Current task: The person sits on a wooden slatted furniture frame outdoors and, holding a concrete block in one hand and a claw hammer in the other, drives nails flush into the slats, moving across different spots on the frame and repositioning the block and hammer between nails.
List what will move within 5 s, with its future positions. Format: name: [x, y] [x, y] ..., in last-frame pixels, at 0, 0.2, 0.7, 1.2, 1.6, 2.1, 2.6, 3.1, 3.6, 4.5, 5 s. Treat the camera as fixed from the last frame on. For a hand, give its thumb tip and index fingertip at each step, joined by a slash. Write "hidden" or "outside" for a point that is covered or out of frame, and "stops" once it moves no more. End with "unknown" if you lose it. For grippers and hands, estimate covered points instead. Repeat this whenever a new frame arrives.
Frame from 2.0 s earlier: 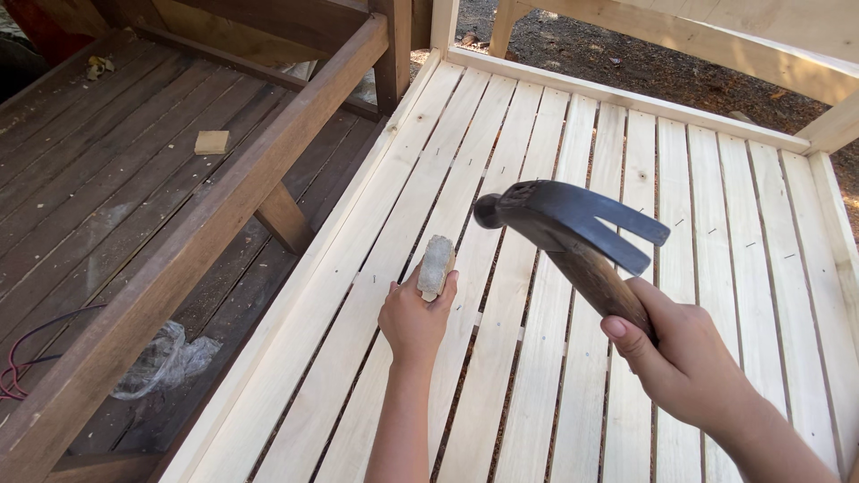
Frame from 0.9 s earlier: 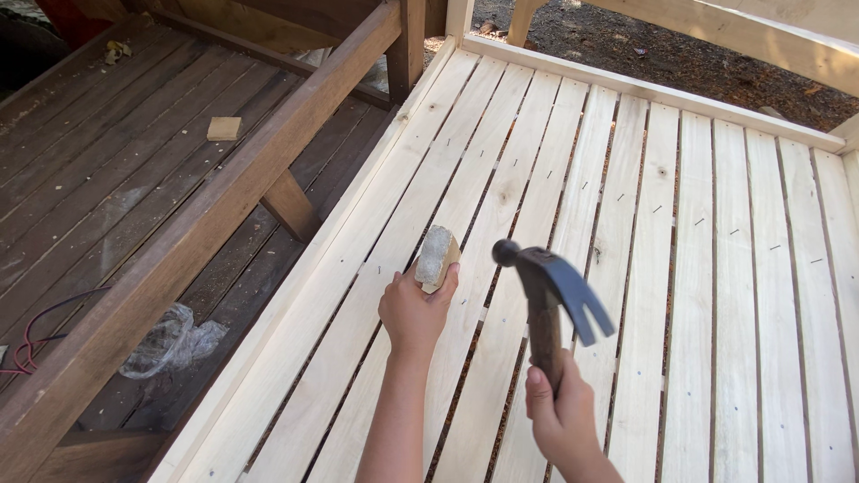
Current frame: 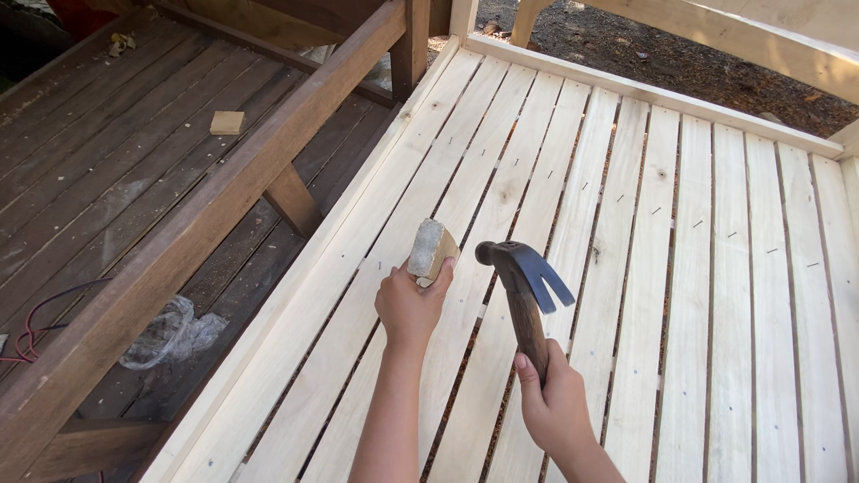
claw hammer with wooden handle: [523, 309] [494, 327] [507, 340] [511, 337] [513, 336] [508, 296] [495, 273] [489, 294] [494, 272] [477, 287] [477, 307]
wedge-shaped wooden block: [432, 252] [431, 252] [439, 251] [376, 258] [384, 259] [398, 252] [400, 245] [400, 243] [392, 237] [386, 240] [375, 249]
left hand: [452, 264]/[435, 276] [452, 262]/[433, 273] [459, 252]/[446, 246] [390, 262]/[379, 258] [402, 258]/[391, 263] [414, 258]/[397, 248] [416, 255]/[399, 247] [415, 251]/[399, 248] [408, 246]/[393, 253] [403, 249]/[389, 263] [385, 248]/[377, 253]
right hand: [516, 357]/[527, 374] [498, 359]/[515, 375] [505, 362]/[505, 383] [510, 359]/[511, 384] [513, 359]/[513, 382] [513, 339]/[519, 364] [499, 317]/[508, 329] [489, 334]/[493, 354] [494, 323]/[501, 332] [477, 325]/[492, 340] [477, 327]/[480, 349]

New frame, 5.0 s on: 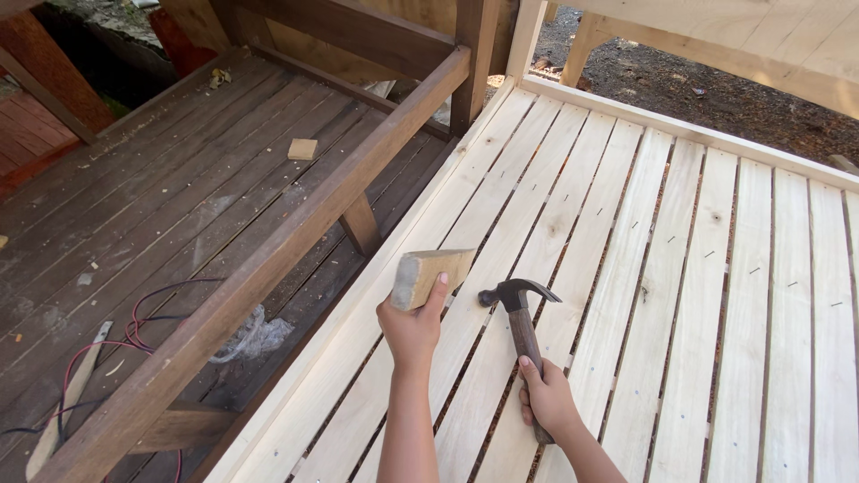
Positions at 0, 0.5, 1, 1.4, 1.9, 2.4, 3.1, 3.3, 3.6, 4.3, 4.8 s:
claw hammer with wooden handle: [523, 335] [527, 346] [533, 314] [491, 268] [487, 250] [504, 219] [473, 306] [487, 311] [514, 262] [467, 302] [490, 359]
wedge-shaped wooden block: [432, 274] [389, 293] [417, 260] [420, 261] [420, 257] [412, 255] [411, 252] [411, 255] [411, 255] [405, 258] [382, 277]
left hand: [442, 274]/[433, 277] [399, 301]/[387, 296] [432, 268]/[410, 262] [437, 263]/[420, 256] [434, 267]/[415, 267] [425, 271]/[406, 275] [424, 266]/[406, 270] [424, 270]/[407, 270] [422, 269]/[406, 272] [415, 268]/[404, 268] [389, 280]/[374, 275]
right hand: [523, 356]/[524, 378] [525, 366]/[522, 387] [540, 350]/[547, 365] [510, 300]/[532, 301] [493, 286]/[521, 284] [517, 271]/[546, 290] [477, 327]/[484, 341] [495, 344]/[504, 364] [491, 303]/[495, 311] [473, 329]/[489, 348] [495, 386]/[513, 404]

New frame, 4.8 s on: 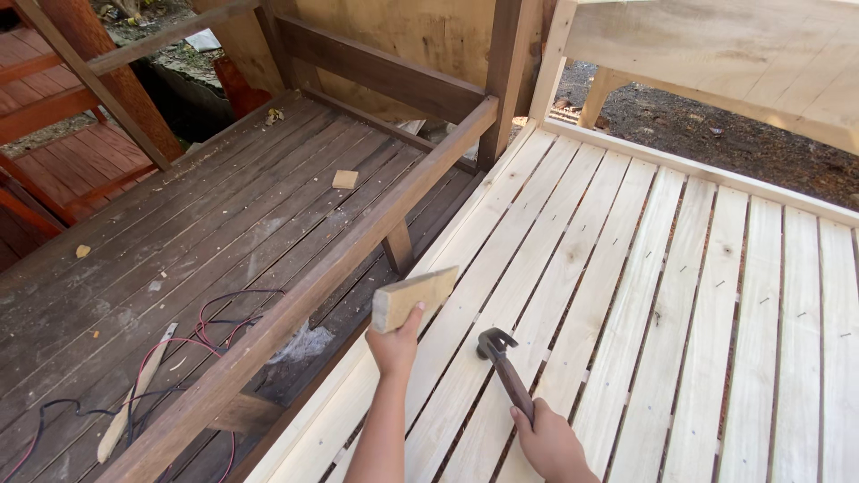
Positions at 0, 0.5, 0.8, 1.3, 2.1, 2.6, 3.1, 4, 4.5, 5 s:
claw hammer with wooden handle: [510, 378] [523, 325] [524, 347] [537, 364] [604, 407] [686, 447] [644, 441] outside outside outside
wedge-shaped wooden block: [413, 297] [434, 332] [449, 317] [455, 315] [571, 372] [568, 365] [560, 391] [649, 426] outside outside
left hand: [420, 299]/[406, 294] [445, 343]/[427, 360] [463, 336]/[439, 345] [468, 336]/[442, 340] [581, 400]/[551, 401] [580, 390]/[547, 396] [573, 405]/[551, 400] [668, 445]/[620, 438] outside/[847, 482] outside/[838, 387]
right hand: [515, 404]/[531, 423] [522, 355]/[534, 369] [524, 361]/[529, 385] [539, 391]/[551, 407] [605, 431]/[615, 452] [683, 472]/outside [637, 462]/outside outside outside outside

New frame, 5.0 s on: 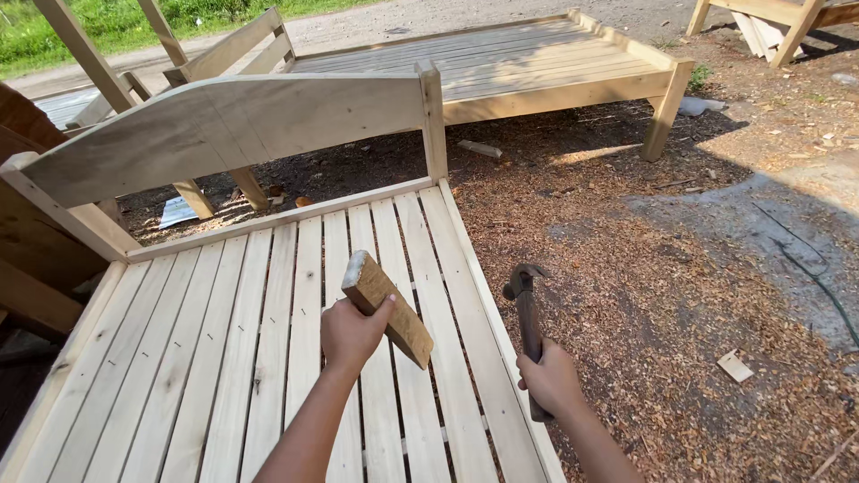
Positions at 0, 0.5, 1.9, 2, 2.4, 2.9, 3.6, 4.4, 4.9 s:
claw hammer with wooden handle: [529, 329] [452, 335] hidden hidden hidden hidden hidden [411, 289] [411, 289]
wedge-shaped wooden block: [387, 309] [394, 353] hidden hidden hidden hidden hidden [370, 294] [370, 294]
left hand: [393, 302]/[372, 325] [398, 322]/[370, 315] outside unknown
right hand: [519, 359]/[526, 356] [469, 363]/[475, 346] unknown

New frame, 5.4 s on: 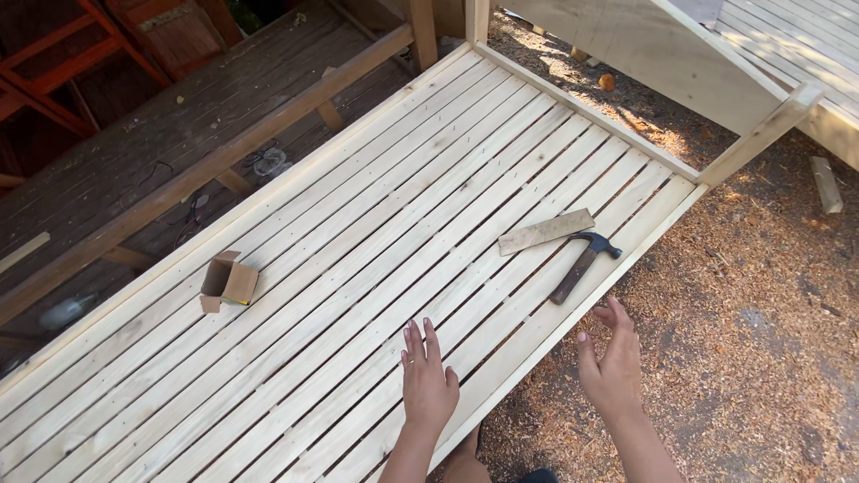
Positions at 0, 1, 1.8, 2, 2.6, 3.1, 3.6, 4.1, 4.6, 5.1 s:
claw hammer with wooden handle: [580, 264] [580, 264] [587, 281] [583, 286] [579, 291] [611, 308] [597, 326] [595, 325] [651, 292] [672, 261]
wedge-shaped wooden block: [546, 232] [546, 232] [546, 232] [546, 232] [546, 232] [570, 253] [605, 212] [638, 222] [654, 236] [653, 241]
left hand: [445, 369]/[421, 322] [541, 276]/[531, 241] [566, 246]/[563, 229] [560, 250]/[562, 237] [548, 257]/[552, 243] [574, 277]/[572, 243] [612, 222]/[608, 193] [629, 253]/[655, 228] [643, 269]/[672, 243] [640, 272]/[664, 243]
right hand: [584, 331]/[612, 296] [687, 246]/[705, 224] [573, 288]/[587, 299] [566, 289]/[582, 300] [552, 301]/[584, 304] [620, 318]/[612, 309] [603, 330]/[593, 331] [577, 325]/[596, 326] [633, 303]/[666, 305] [655, 282]/[664, 294]

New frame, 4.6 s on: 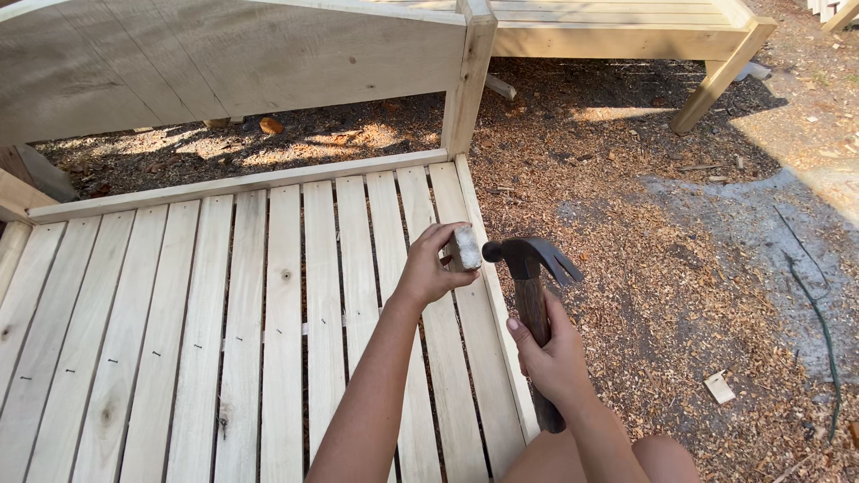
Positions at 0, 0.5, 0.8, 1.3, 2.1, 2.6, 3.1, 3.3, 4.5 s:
claw hammer with wooden handle: [533, 315] [539, 281] [504, 291] [516, 272] [503, 330] [475, 327] [476, 313] [464, 336] [499, 361]
wedge-shaped wooden block: [463, 250] [462, 251] [457, 258] [458, 253] [444, 239] stops
left hand: [476, 276]/[470, 226] [475, 278]/[462, 230] [473, 278]/[460, 234] [472, 278]/[458, 234] [425, 345]/[404, 316] [427, 352]/[407, 325] [423, 353]/[404, 327] [423, 355]/[404, 328] [419, 340]/[401, 310]
right hand: [511, 324]/[531, 290] [521, 299]/[534, 294] [487, 300]/[506, 299] [499, 287]/[517, 276] [487, 348]/[492, 340] [460, 345]/[473, 349] [459, 335]/[470, 327] [450, 342]/[466, 343] [482, 358]/[488, 367]

